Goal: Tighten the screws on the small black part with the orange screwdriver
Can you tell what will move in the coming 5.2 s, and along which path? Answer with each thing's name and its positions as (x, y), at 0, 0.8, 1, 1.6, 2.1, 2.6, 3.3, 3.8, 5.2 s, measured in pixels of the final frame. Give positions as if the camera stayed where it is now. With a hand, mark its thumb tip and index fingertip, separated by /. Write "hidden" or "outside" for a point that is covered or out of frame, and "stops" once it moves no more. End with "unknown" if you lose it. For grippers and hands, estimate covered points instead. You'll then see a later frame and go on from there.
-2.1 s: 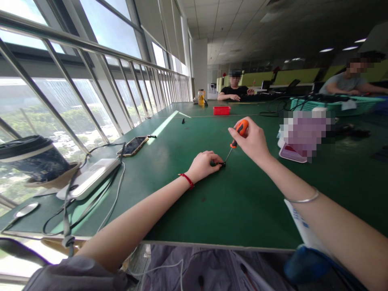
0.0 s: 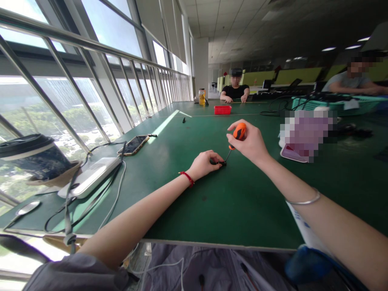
right hand: (228, 138)/(231, 134) (227, 136)/(234, 134) (229, 135)/(233, 132) (228, 137)/(232, 129) (227, 138)/(232, 128) (226, 139)/(230, 130) (223, 137)/(231, 131) (227, 137)/(232, 136) (219, 142)/(225, 137)

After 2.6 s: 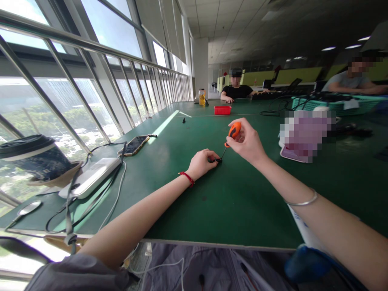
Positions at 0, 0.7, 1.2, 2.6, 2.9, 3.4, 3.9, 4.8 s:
orange and black screwdriver: (230, 138) (233, 143) (234, 144) (230, 147) (226, 141) (225, 141) (225, 140) (229, 146)
right hand: (226, 139)/(230, 130) (223, 138)/(231, 131) (227, 137)/(232, 136) (218, 142)/(224, 137) (222, 143)/(226, 130) (222, 143)/(226, 129) (223, 144)/(224, 129) (221, 142)/(223, 136)

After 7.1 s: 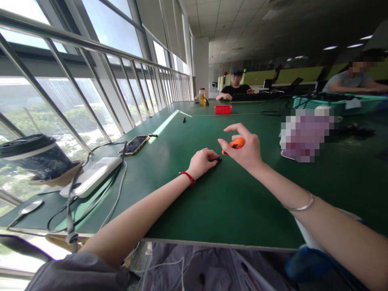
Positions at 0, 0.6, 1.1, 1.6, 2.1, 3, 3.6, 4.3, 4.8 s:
orange and black screwdriver: (230, 147) (230, 146) (230, 146) (230, 146) (230, 147) (230, 147) (230, 146) (223, 142) (235, 144)
right hand: (220, 142)/(226, 133) (222, 141)/(224, 138) (222, 141)/(224, 137) (222, 141)/(225, 137) (220, 143)/(223, 139) (219, 142)/(226, 133) (220, 141)/(225, 136) (220, 145)/(223, 131) (233, 136)/(238, 142)

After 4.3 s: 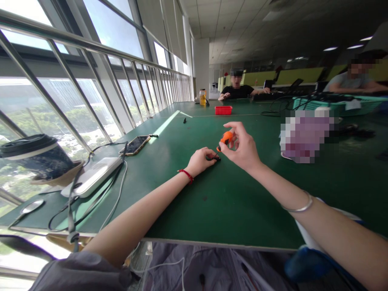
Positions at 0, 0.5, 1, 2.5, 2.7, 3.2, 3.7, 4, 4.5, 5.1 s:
orange and black screwdriver: (224, 142) (236, 145) (235, 145) (233, 145) (229, 138) (232, 141) (234, 141) (234, 143) stops
right hand: (221, 145)/(223, 132) (233, 136)/(238, 143) (232, 137)/(238, 143) (226, 136)/(231, 138) (227, 139)/(232, 129) (228, 139)/(231, 132) (230, 138)/(231, 134) (226, 136)/(233, 132) (222, 140)/(233, 129) (223, 139)/(232, 129)

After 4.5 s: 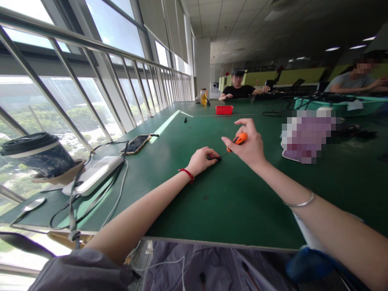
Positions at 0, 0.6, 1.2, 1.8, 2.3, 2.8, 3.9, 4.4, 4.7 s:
orange and black screwdriver: (234, 145) (233, 144) (235, 144) (233, 144) (234, 145) (233, 137) (241, 140) (227, 155) (226, 154)
right hand: (223, 139)/(234, 128) (224, 138)/(234, 128) (227, 136)/(233, 132) (225, 138)/(231, 134) (223, 138)/(235, 126) (226, 139)/(235, 125) (231, 134)/(230, 141) (221, 160)/(222, 156) (221, 158)/(220, 156)

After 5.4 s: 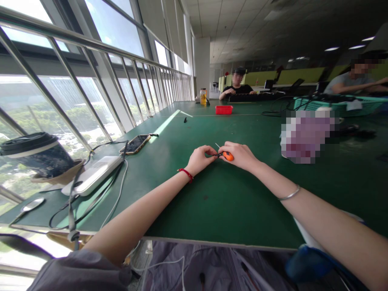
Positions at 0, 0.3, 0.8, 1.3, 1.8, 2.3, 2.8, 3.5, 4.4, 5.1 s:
orange and black screwdriver: (226, 154) (226, 154) (226, 154) (226, 154) (226, 153) (228, 153) (234, 149) stops
small black part: (214, 156) (214, 156) (215, 156) (215, 156) (216, 156) (217, 157) (193, 141) (152, 149) (155, 149) (157, 149)
left hand: (216, 157)/(215, 156) (217, 158)/(216, 157) (216, 158)/(216, 157) (215, 157)/(216, 156) (215, 157)/(216, 156) (215, 159)/(216, 159) (193, 146)/(194, 146) (153, 148)/(151, 149) (156, 148)/(155, 148) (160, 150)/(157, 149)
right hand: (222, 157)/(220, 156) (223, 157)/(220, 156) (221, 158)/(220, 157) (221, 158)/(220, 156) (222, 156)/(220, 155) (224, 158)/(222, 155) (230, 154)/(229, 153) (230, 155)/(228, 153) stops

